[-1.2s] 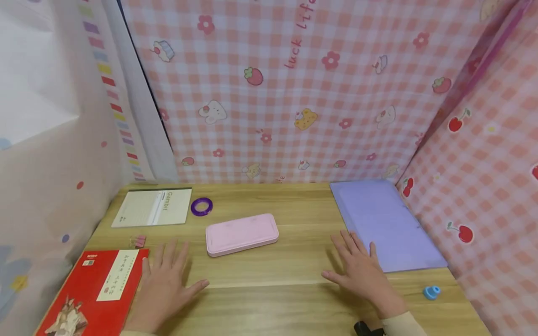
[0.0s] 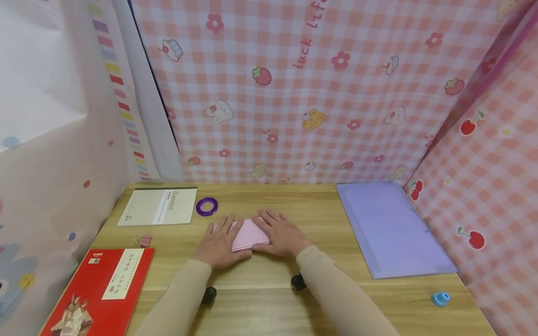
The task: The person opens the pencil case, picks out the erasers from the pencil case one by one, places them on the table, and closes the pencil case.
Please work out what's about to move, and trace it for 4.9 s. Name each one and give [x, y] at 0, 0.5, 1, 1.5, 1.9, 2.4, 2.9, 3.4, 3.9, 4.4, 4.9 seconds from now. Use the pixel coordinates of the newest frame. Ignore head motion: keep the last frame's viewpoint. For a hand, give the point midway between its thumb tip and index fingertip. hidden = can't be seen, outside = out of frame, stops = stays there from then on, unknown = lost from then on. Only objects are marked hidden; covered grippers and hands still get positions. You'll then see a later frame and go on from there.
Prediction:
pink pencil case: [248, 234] [250, 236] [252, 245] [261, 261] [263, 272] [264, 273] [263, 272] [263, 272] [262, 272] stops
right hand: [253, 229] [253, 231] [257, 240] [263, 256] [266, 270] [268, 271] [268, 270] [267, 270] [281, 273] [290, 265] [289, 251]

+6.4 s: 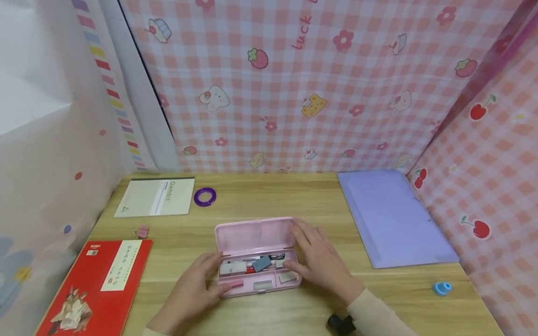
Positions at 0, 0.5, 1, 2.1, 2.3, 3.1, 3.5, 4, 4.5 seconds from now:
pink pencil case: [256, 258] [257, 257] [257, 257] [258, 257] [257, 257] [243, 252] stops
long white eraser with printed sleeve: [234, 268] [234, 268] [232, 268] [302, 250] [318, 243] [321, 236] stops
left hand: [229, 263] [233, 267] [231, 270] [240, 276] [239, 278] [227, 275] stops
right hand: [284, 241] [247, 264] [239, 263] [305, 247] [320, 240] [322, 232] [322, 231] [290, 241] [253, 251]

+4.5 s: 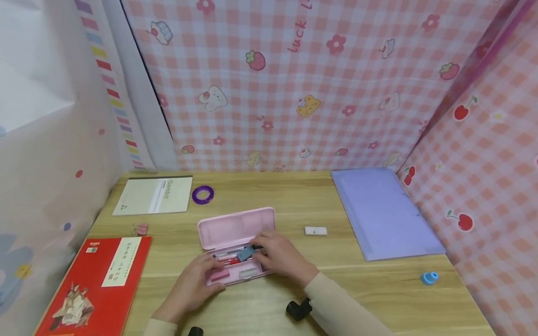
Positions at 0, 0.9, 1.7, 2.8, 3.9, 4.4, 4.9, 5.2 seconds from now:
blue eraser: [245, 254] [247, 255] [249, 252] [295, 244] [301, 247] stops
right hand: [251, 246] [247, 247] [246, 248] [296, 240] [301, 243] [295, 239] [273, 245] [264, 248]

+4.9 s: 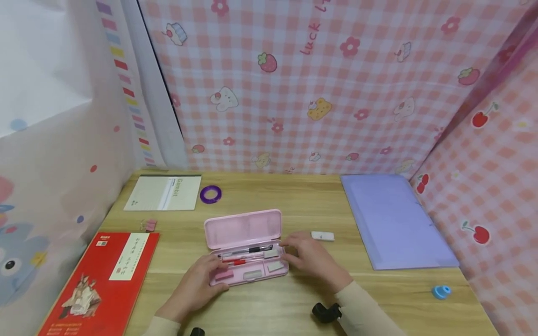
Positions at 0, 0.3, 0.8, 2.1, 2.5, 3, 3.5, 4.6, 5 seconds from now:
small white eraser: [271, 254] [271, 254] [269, 254] [274, 251] [308, 225] [318, 221] stops
right hand: [279, 247] [269, 250] [266, 250] [274, 244] [302, 223] [312, 216] [312, 217] [306, 219] [273, 251]

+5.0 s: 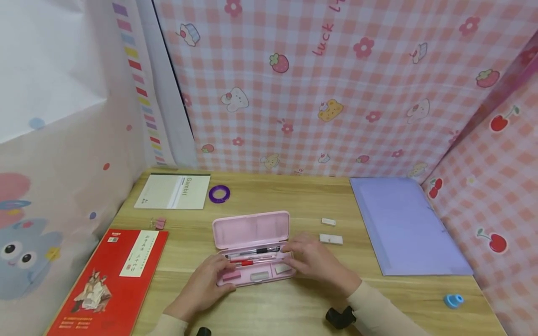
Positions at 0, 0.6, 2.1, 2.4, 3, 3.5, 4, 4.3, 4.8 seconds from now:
grey-white eraser: [260, 275] [259, 277] [303, 259] [336, 253] [345, 253] [346, 258] stops
right hand: [281, 252] [260, 272] [303, 254] [334, 249] [345, 248] [342, 256] [343, 256] [342, 256] [312, 251]

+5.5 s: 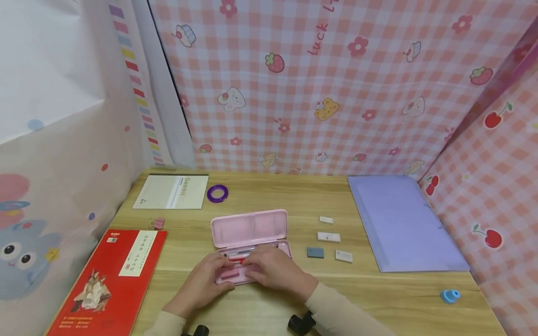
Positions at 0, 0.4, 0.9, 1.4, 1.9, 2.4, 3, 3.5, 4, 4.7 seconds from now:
pink eraser: [230, 274] [230, 274] [230, 274] [230, 274] [232, 275] [300, 243] [348, 227] stops
right hand: [244, 265] [236, 269] [235, 268] [234, 268] [237, 266] [301, 238] [346, 224] [346, 225] [345, 226] [338, 226]

